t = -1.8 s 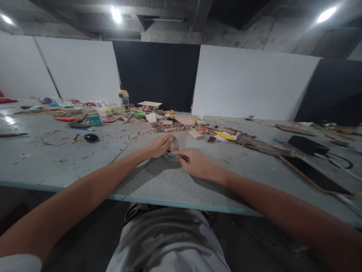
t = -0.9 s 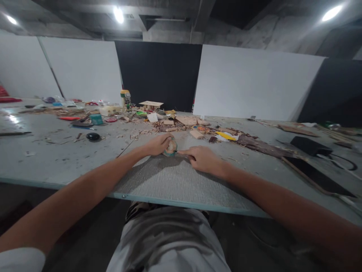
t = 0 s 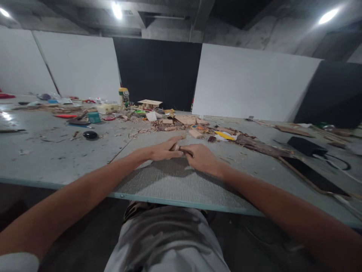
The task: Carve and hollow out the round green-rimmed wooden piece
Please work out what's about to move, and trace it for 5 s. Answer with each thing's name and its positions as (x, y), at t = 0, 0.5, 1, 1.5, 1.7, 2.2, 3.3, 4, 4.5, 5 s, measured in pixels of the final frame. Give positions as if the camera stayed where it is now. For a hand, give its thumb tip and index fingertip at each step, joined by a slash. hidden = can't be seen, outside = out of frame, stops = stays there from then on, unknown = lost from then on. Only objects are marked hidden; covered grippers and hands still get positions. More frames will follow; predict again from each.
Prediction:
wooden-handled carving knife: (186, 152) (183, 150) (183, 152) (181, 151) (181, 153) (184, 152) (196, 141) stops
dark brown piece of sandpaper: (212, 139) (212, 139) (212, 139) (212, 139) (212, 139) (212, 139) (210, 139) (197, 134) (181, 140) (177, 148)
left hand: (184, 152)/(186, 138) (173, 132)/(176, 142) (174, 131)/(177, 144) (174, 135)/(177, 145) (173, 137)/(177, 145) (173, 137)/(177, 146) (177, 146)/(178, 140) (177, 145)/(177, 143) (172, 130)/(179, 141) (177, 132)/(182, 147)
right hand: (187, 154)/(181, 156) (185, 153)/(174, 149) (186, 155)/(175, 151) (188, 155)/(174, 151) (186, 156)/(174, 154) (186, 152)/(174, 150) (211, 138)/(206, 133) (199, 135)/(198, 137) (179, 143)/(182, 150) (175, 146)/(178, 156)

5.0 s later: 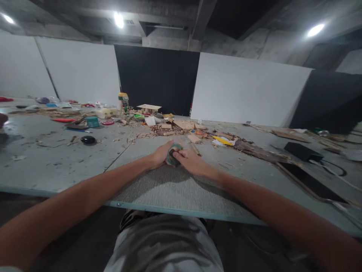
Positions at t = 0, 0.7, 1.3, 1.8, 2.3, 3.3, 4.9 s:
left hand: (175, 137)/(181, 153) (183, 150)/(181, 155) stops
right hand: (174, 152)/(177, 162) (176, 151)/(184, 158) stops

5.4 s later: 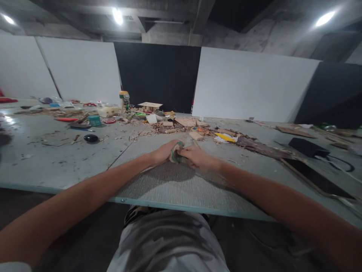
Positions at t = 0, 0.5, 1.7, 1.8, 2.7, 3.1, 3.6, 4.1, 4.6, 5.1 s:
dark brown piece of sandpaper: (178, 154) (178, 148) (176, 149) (178, 151) (185, 144) (185, 141) (186, 138) (185, 144) stops
left hand: (184, 146)/(182, 153) (184, 145)/(183, 152) (179, 140)/(180, 149) unknown
right hand: (175, 151)/(184, 158) (174, 149)/(184, 158) (175, 147)/(185, 156) (174, 149)/(185, 158) (181, 148)/(182, 148) (186, 138)/(187, 134) (183, 140)/(184, 140) (190, 145)/(182, 144) (185, 146)/(182, 145) (185, 146)/(188, 145)

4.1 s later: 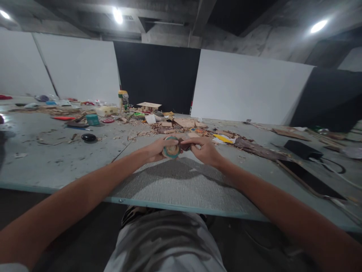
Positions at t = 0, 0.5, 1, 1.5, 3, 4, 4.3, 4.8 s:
round green-rimmed wooden piece: (171, 148) (173, 150) (173, 152) (173, 150) (171, 150) (171, 156) stops
dark brown piece of sandpaper: (184, 145) (182, 145) (183, 145) (179, 144) (174, 143) (179, 148) (182, 146) (182, 150)
left hand: (179, 141)/(181, 142) (179, 141)/(180, 144) (181, 149)/(182, 144) (174, 135)/(183, 145) (174, 141)/(180, 149) (177, 147)/(184, 159) (177, 142)/(184, 153) (179, 146)/(182, 156)
right hand: (189, 145)/(181, 145) (184, 147)/(181, 145) (184, 147)/(187, 146) (180, 145)/(179, 145) (179, 150)/(174, 147) (181, 151)/(175, 143) (181, 147)/(184, 147) (181, 151)/(181, 159)

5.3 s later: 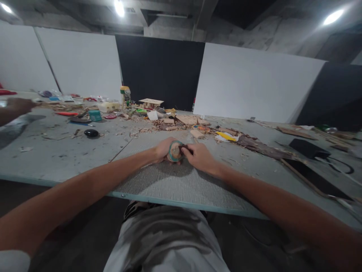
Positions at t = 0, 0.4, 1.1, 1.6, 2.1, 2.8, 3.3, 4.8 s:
round green-rimmed wooden piece: (175, 151) (174, 152) (174, 149) (175, 149) (176, 149) (175, 142) stops
left hand: (180, 147)/(183, 154) (182, 149)/(183, 154) (180, 147)/(182, 152) (179, 145)/(181, 151) (178, 141)/(182, 143) (177, 132)/(180, 139) (179, 138)/(183, 136) (176, 131)/(180, 136)

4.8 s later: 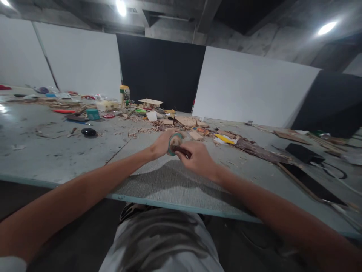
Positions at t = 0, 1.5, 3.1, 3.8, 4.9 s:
dark brown piece of sandpaper: (182, 151) (190, 137) (187, 142) (187, 144) (187, 138)
left hand: (176, 132)/(180, 138) (170, 125)/(178, 130) (176, 130)/(183, 138) (176, 131)/(182, 138) (175, 129)/(180, 135)
right hand: (181, 150)/(184, 154) (184, 140)/(188, 146) (183, 143)/(187, 149) stops

